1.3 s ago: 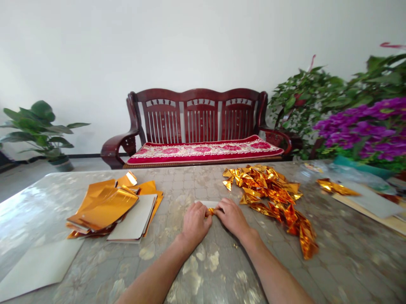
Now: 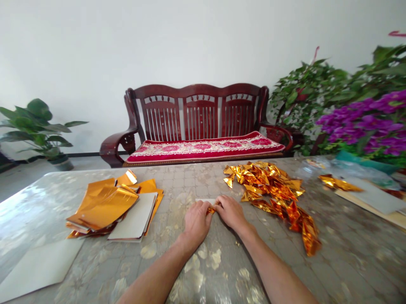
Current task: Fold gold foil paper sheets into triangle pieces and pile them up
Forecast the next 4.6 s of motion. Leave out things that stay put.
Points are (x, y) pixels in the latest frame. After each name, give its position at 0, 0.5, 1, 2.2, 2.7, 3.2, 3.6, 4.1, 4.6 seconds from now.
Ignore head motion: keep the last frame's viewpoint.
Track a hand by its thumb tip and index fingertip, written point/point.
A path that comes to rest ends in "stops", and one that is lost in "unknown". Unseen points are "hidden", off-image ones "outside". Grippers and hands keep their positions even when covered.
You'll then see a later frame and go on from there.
left hand: (210, 212)/(211, 212) (213, 217)/(213, 218) (211, 218)/(213, 219) (205, 211)/(211, 211) (205, 210)/(206, 211) (205, 209)/(204, 213) (206, 214)/(209, 213) (205, 212)/(205, 215) (201, 208)/(200, 197)
right hand: (215, 205)/(216, 207) (220, 201)/(217, 202) (227, 206)/(217, 205) (220, 210)/(215, 212) (212, 209)/(215, 211) (212, 208)/(214, 210) (213, 209)/(213, 211) (213, 206)/(214, 202) (213, 206)/(211, 197)

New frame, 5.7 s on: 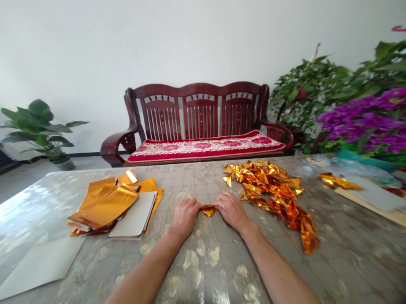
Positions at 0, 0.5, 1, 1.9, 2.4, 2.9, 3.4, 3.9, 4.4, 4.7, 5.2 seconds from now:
folded gold foil paper piece: (208, 209) (209, 211) (209, 212) (208, 208) (206, 203) (209, 206) (205, 212) (207, 214) (209, 215) (208, 214) (202, 200)
left hand: (199, 207)/(199, 210) (202, 207)/(199, 212) (201, 209)/(198, 208) (199, 206)/(199, 202) (212, 218)/(215, 222) (203, 207)/(202, 198) (201, 202)/(202, 204) (203, 202)/(201, 211) (207, 203)/(204, 210) (206, 205)/(204, 209) (192, 194)/(192, 199)
right hand: (215, 205)/(212, 206) (215, 205)/(215, 209) (216, 207)/(218, 207) (217, 203)/(217, 204) (210, 204)/(212, 212) (213, 204)/(212, 210) (209, 209)/(209, 214) (209, 207)/(208, 213) (210, 207)/(211, 214) (209, 208)/(209, 212) (213, 203)/(212, 198)

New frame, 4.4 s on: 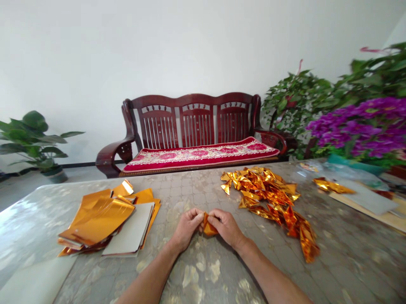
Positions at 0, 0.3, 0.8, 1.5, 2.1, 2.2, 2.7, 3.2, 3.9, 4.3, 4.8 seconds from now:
folded gold foil paper piece: (207, 225) (207, 225) (201, 210) (202, 212) (203, 212) (203, 211) (203, 213) stops
left hand: (205, 213)/(203, 220) (205, 215)/(202, 220) (191, 204)/(191, 210) (195, 206)/(194, 211) (195, 205)/(192, 212) stops
right hand: (208, 217)/(209, 225) (208, 218)/(208, 223) (212, 213)/(210, 207) (215, 209)/(216, 218) (220, 202)/(216, 204) (216, 206)/(213, 202) (214, 210)/(209, 205) (213, 210)/(210, 205) (212, 214)/(208, 207) (212, 212)/(210, 211) (214, 212)/(213, 211)

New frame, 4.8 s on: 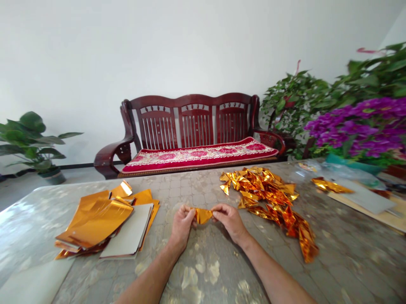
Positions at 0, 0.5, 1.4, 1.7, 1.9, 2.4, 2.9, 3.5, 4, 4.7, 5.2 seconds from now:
left hand: (196, 208)/(192, 214) (198, 211)/(194, 214) (201, 218)/(204, 217) (203, 220)/(208, 218) (203, 220)/(207, 221) (199, 218)/(204, 220) (199, 217)/(203, 219) (202, 218)/(205, 220) (204, 220)/(207, 224) stops
right hand: (213, 213)/(212, 212) (215, 211)/(213, 209) (219, 212)/(213, 213) (220, 214)/(213, 215) (220, 214)/(213, 215) (215, 216)/(209, 215) (214, 220)/(208, 221) (213, 216)/(210, 220) (211, 220)/(209, 224) (211, 220)/(208, 224) (209, 222)/(208, 227)

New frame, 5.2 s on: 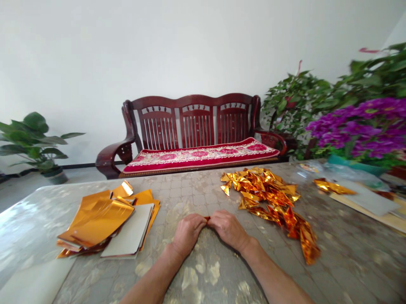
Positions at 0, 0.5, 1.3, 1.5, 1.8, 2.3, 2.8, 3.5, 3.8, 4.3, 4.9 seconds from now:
left hand: (206, 221)/(208, 227) (206, 221)/(208, 227) (195, 223)/(206, 217) (198, 219)/(207, 216) (200, 218)/(207, 217) (200, 217)/(204, 213) (202, 217)/(203, 222) (205, 219)/(205, 225) stops
right hand: (209, 222)/(209, 228) (209, 222)/(208, 228) (218, 219)/(206, 218) (215, 218)/(205, 217) (215, 218)/(207, 217) (216, 217)/(208, 214) (215, 215)/(210, 214) (213, 217)/(209, 219) (213, 217)/(208, 219) (212, 218)/(207, 221) (211, 218)/(210, 225)

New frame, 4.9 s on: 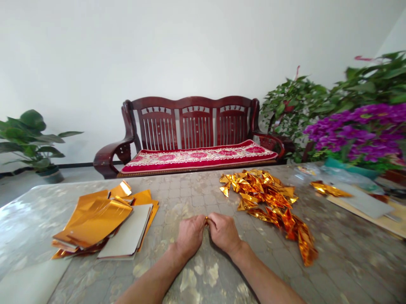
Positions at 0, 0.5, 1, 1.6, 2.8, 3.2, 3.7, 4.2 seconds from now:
folded gold foil paper piece: (207, 220) (205, 213) (204, 211) (205, 216) (207, 219) (205, 216) stops
left hand: (202, 221)/(204, 227) (201, 213)/(202, 218) (199, 210)/(203, 212) (200, 212)/(205, 215) (200, 216)/(204, 219) (199, 214)/(203, 217) (195, 220)/(206, 217) (199, 216)/(206, 217)
right hand: (210, 219)/(209, 226) (209, 212)/(204, 215) (210, 212)/(206, 208) (211, 216)/(205, 215) (214, 219)/(204, 216) (214, 221)/(206, 219) stops

